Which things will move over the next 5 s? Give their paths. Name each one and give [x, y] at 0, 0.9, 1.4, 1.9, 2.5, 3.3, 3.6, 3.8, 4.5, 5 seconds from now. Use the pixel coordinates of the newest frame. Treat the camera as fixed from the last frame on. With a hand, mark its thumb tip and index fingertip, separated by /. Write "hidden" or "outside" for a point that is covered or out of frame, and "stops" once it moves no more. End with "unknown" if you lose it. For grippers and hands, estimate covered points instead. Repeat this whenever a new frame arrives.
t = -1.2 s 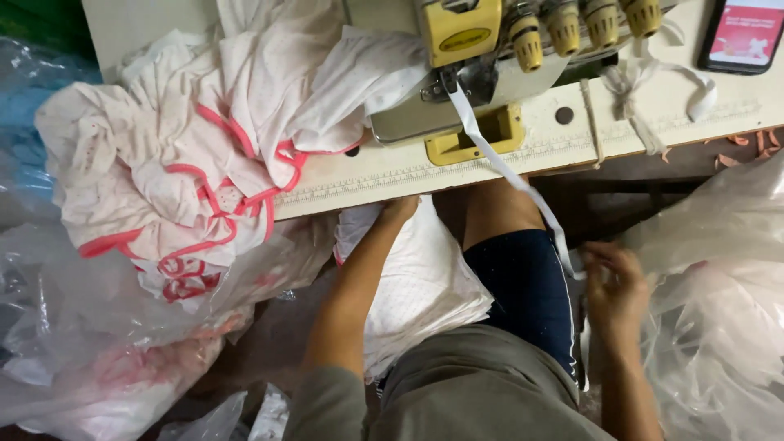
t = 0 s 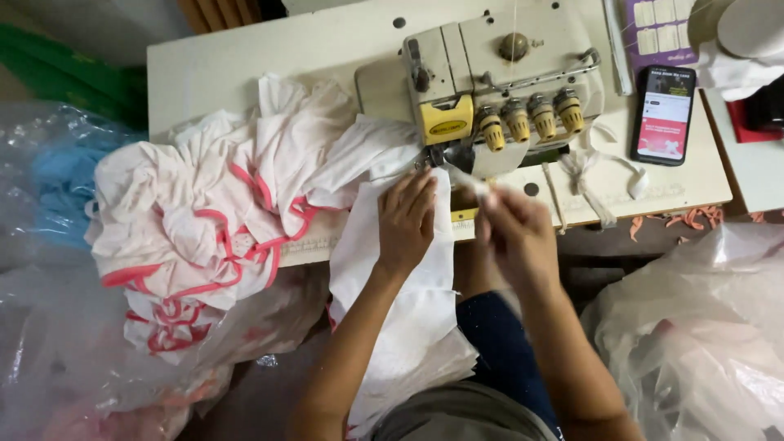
white elastic strip: [472, 184] [448, 258] [459, 239] [446, 202] [449, 214] [452, 208] [448, 195] [453, 230] [477, 247] [490, 266]
white garment with pink trim: [390, 269] [400, 273] [396, 232] [390, 201] [377, 197] [363, 185] [352, 163] [350, 145] [309, 156] [309, 156]
left hand: [432, 196]/[438, 182] [338, 289]/[335, 298] [293, 258]/[289, 274] [261, 174]/[255, 174] [359, 274]/[355, 282] [290, 228]/[289, 241] [265, 183]/[265, 197] [323, 175]/[326, 177] [384, 274]/[379, 278] [423, 268]/[420, 269]
right hand: [484, 203]/[470, 207] [459, 320]/[458, 330] [470, 302]/[461, 290] [448, 224]/[449, 212] [451, 259]/[448, 267] [458, 238]/[450, 233] [451, 217]/[442, 216] [465, 284]/[454, 290] [573, 324]/[563, 345] [590, 329]/[594, 309]

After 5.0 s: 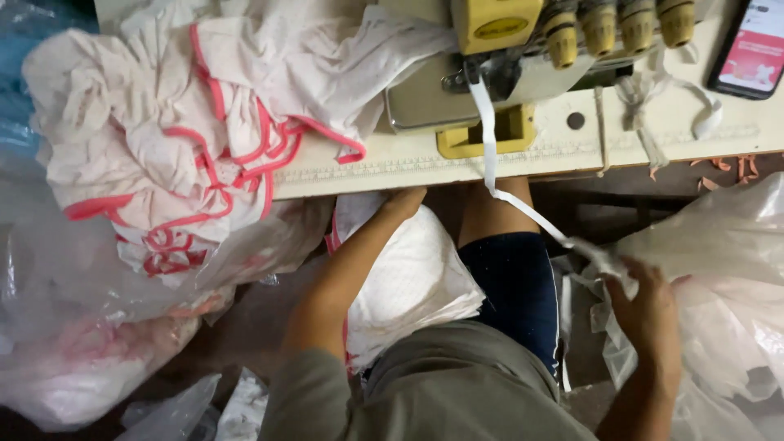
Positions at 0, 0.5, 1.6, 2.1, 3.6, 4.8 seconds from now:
white elastic strip: [508, 198] [509, 170] [512, 105] [474, 188] [478, 141] [478, 151]
white garment with pink trim: [404, 279] [407, 274] [387, 207] [415, 191] [393, 98] [390, 126]
left hand: [431, 196]/[428, 196] [409, 198]/[408, 199] [458, 124]/[472, 101] [405, 147]/[404, 136] [222, 74]/[206, 63] [300, 169]/[301, 178]
right hand: [611, 274]/[619, 253] [436, 265]/[441, 229] [537, 135]/[508, 143] [483, 279]/[469, 282] [488, 196]/[483, 192] [487, 214]/[485, 198]

